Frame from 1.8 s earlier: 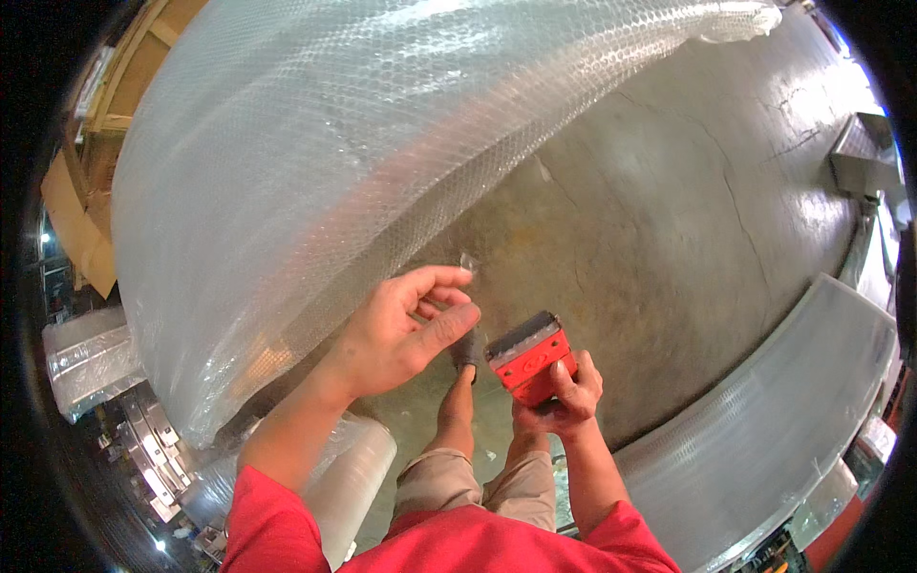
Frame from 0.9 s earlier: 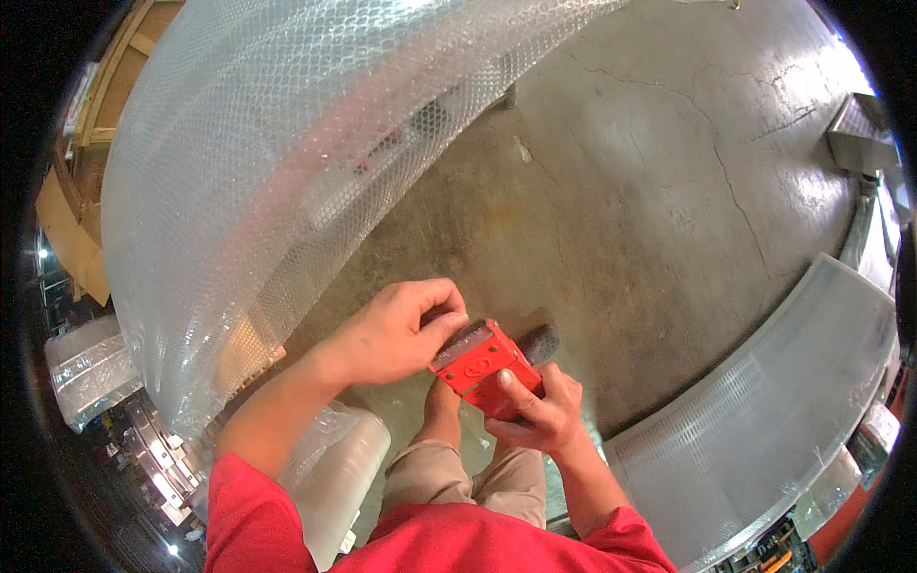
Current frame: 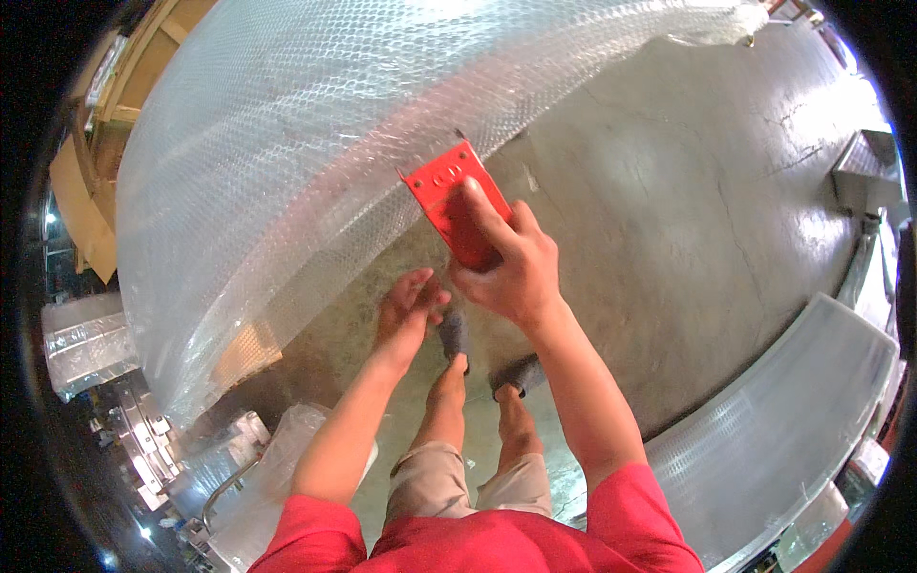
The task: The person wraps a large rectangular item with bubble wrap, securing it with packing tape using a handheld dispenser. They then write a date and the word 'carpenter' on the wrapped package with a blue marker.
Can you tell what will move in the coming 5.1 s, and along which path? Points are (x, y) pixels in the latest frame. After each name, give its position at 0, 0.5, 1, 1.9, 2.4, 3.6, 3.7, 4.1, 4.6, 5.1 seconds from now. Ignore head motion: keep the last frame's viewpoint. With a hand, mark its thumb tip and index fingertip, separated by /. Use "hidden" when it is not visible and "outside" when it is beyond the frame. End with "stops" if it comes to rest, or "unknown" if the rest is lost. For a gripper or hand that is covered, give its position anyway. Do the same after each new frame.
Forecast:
red packing tape dispenser: (458, 201) (467, 235) (441, 207) (446, 300) (379, 426) (293, 352) (296, 351) (315, 329) (281, 283) (325, 321)
left hand: (426, 270)/(430, 268) (357, 198)/(385, 178) (343, 233)/(367, 197) (356, 217)/(379, 185) (364, 394)/(375, 399) (300, 369)/(306, 360) (297, 345)/(304, 334) (224, 335)/(233, 327) (227, 343)/(265, 306) (235, 299)/(247, 263)
right hand: (459, 262)/(467, 178) (471, 286)/(474, 219) (433, 246)/(434, 176) (434, 342)/(453, 289) (390, 458)/(382, 425) (311, 390)/(290, 346) (317, 392)/(295, 347) (332, 365)/(314, 327) (290, 318)/(274, 276) (293, 329)/(305, 314)

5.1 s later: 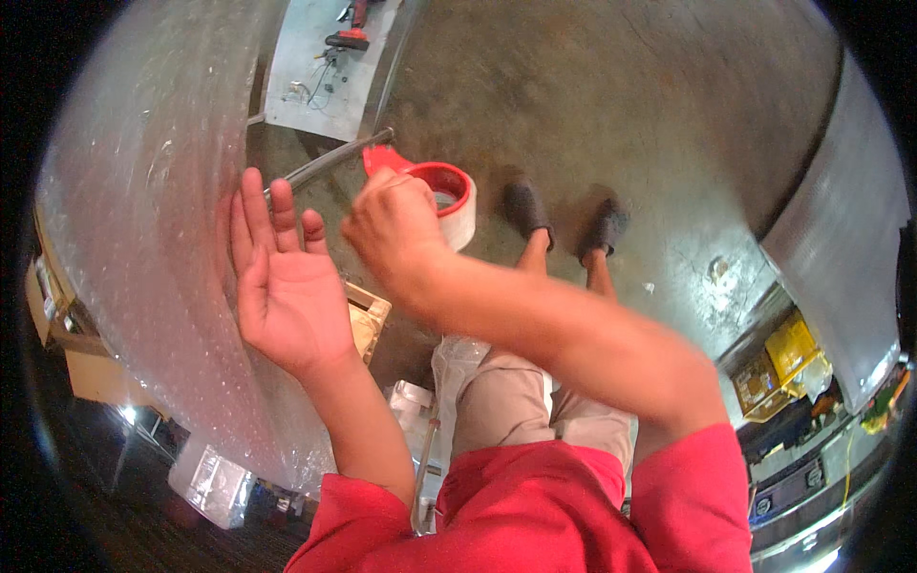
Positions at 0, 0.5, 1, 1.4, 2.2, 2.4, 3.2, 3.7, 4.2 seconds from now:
red packing tape dispenser: (424, 193) (511, 363) (495, 427) (363, 411) (365, 398) (385, 390) (395, 304) (490, 431) (460, 472)
left hand: (246, 254)/(235, 188) (453, 327)/(484, 324) (453, 404)/(461, 405) (222, 432)/(220, 428) (379, 358)/(373, 337) (336, 379)/(332, 362) (308, 385)/(304, 358) (412, 399)/(450, 364) (420, 445)/(434, 440)
right hand: (384, 239)/(386, 206) (527, 393)/(508, 358) (518, 439)/(494, 435) (416, 431)/(359, 424) (423, 415)/(355, 414) (437, 407)/(373, 412) (402, 332)/(368, 312) (509, 449)/(493, 429) (488, 476)/(455, 478)

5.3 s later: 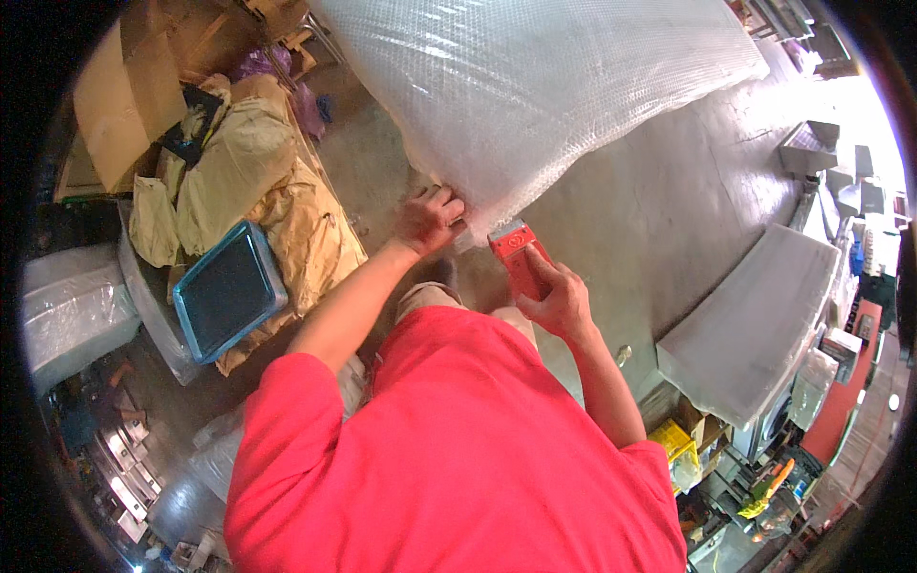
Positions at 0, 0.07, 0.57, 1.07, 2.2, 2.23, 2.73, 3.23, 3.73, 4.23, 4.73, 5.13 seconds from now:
red packing tape dispenser: (521, 258) (522, 258) (525, 245) (524, 241) (518, 250) (517, 249) (511, 248) (484, 231) (475, 221) (499, 267) (581, 265) (665, 193)
left hand: (461, 230)/(453, 212) (470, 227)/(459, 211) (486, 226)/(474, 214) (474, 229)/(470, 221) (492, 225)/(494, 218) (490, 221)/(494, 217) (473, 223)/(469, 226) (452, 211)/(457, 220) (431, 197)/(455, 195) (428, 198)/(446, 199) (425, 199)/(441, 205) (540, 176)/(527, 186)
right hand: (523, 299)/(531, 247) (526, 300)/(534, 246) (521, 278)/(532, 233) (517, 267)/(530, 231) (516, 284)/(523, 238) (515, 284)/(523, 238) (509, 281)/(517, 239) (473, 258)/(480, 223) (462, 238)/(463, 210) (490, 293)/(502, 267) (563, 277)/(590, 265) (652, 208)/(671, 190)

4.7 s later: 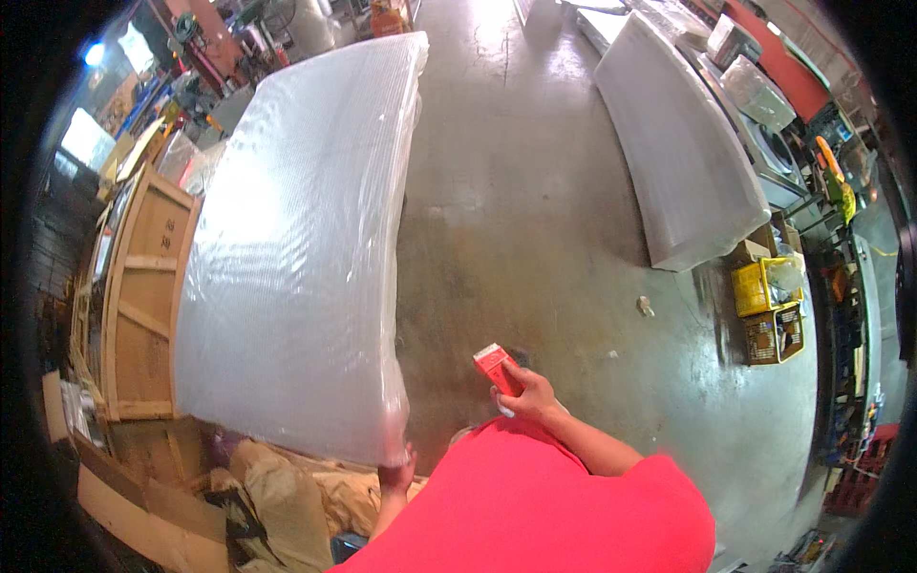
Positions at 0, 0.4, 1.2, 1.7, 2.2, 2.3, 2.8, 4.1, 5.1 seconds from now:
red packing tape dispenser: (499, 371) (470, 262) (444, 98) (438, 69) (424, 89) (420, 97) (424, 93) (412, 211) (410, 331)
left hand: (386, 444)/(399, 434) (409, 362)/(418, 368) (424, 103)/(428, 110) (402, 70)/(395, 72) (415, 54)/(420, 50) (415, 61)/(420, 53) (421, 120)/(399, 88) (389, 112)/(384, 83) (374, 317)/(352, 271)
right hand: (497, 395)/(505, 360) (475, 288)/(472, 252) (454, 113)/(446, 91) (443, 65)/(435, 71) (427, 88)/(423, 90) (423, 96)/(419, 97) (429, 89)/(424, 89) (419, 211)/(405, 205) (419, 336)/(400, 317)

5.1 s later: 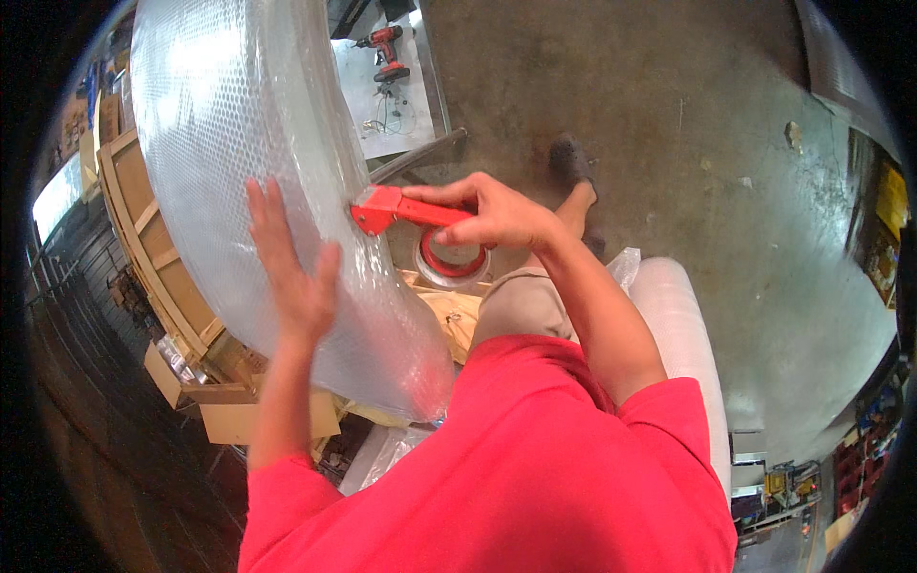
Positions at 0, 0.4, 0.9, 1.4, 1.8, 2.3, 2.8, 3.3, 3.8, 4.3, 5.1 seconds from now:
red packing tape dispenser: (427, 226) (414, 218) (465, 358) (445, 415) (395, 413) (543, 407) (628, 401) (712, 175) hidden hidden hidden
left hand: (345, 249)/(273, 189) (421, 351)/(420, 318) (406, 342)/(420, 306) (440, 401)/(431, 387) (387, 378)/(404, 358) (452, 385)/(455, 352) (429, 266)/(403, 238) (385, 125)/(356, 112) outside unknown
right hand: (441, 243)/(407, 194) (427, 235)/(407, 185) (475, 372)/(458, 331) (451, 431)/(446, 398) (404, 423)/(406, 401) (529, 421)/(558, 393) (606, 421)/(646, 386) (700, 232)/(729, 161) unknown

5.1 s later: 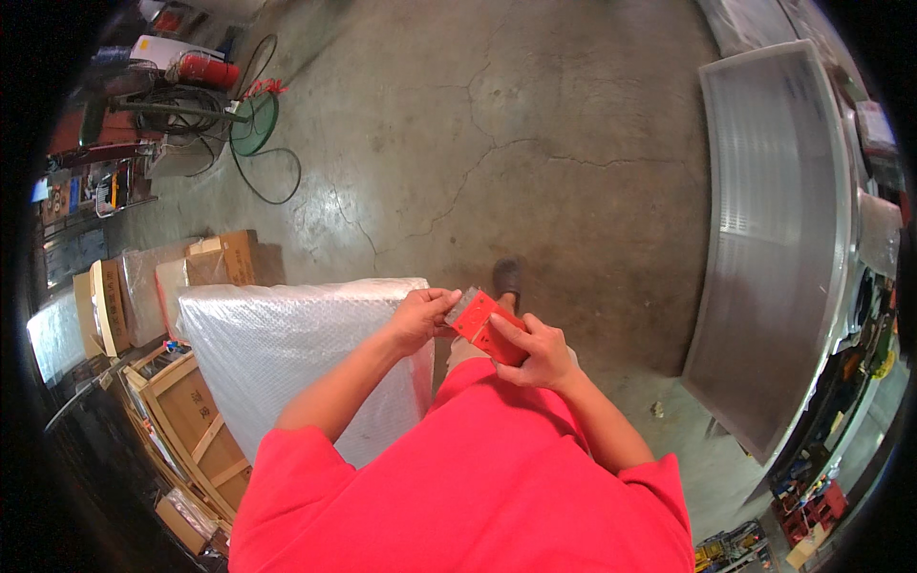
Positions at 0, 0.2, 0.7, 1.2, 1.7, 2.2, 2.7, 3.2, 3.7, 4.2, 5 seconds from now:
red packing tape dispenser: (487, 327) (479, 313) (456, 304) (442, 400) (460, 485) (469, 541) (464, 543) (470, 561) (462, 570) (467, 567) (523, 561)
left hand: (455, 287)/(462, 302) (452, 269)/(454, 287) (366, 271)/(356, 256) (395, 435)/(376, 419) (418, 486)/(394, 477) (409, 534)/(402, 521) (443, 563)/(432, 558) (446, 562)/(437, 558) (449, 568)/(453, 561) (439, 566)/(440, 559) (445, 530)/(434, 517)
right hand: (502, 364)/(492, 314) (494, 348)/(486, 296) (470, 305)/(445, 288) (451, 413)/(439, 378) (465, 491)/(455, 466) (476, 543)/(464, 528) (471, 550)/(464, 535) (475, 567)/(467, 556) outside/(460, 565) (470, 571)/(470, 564) (519, 569)/(527, 557)

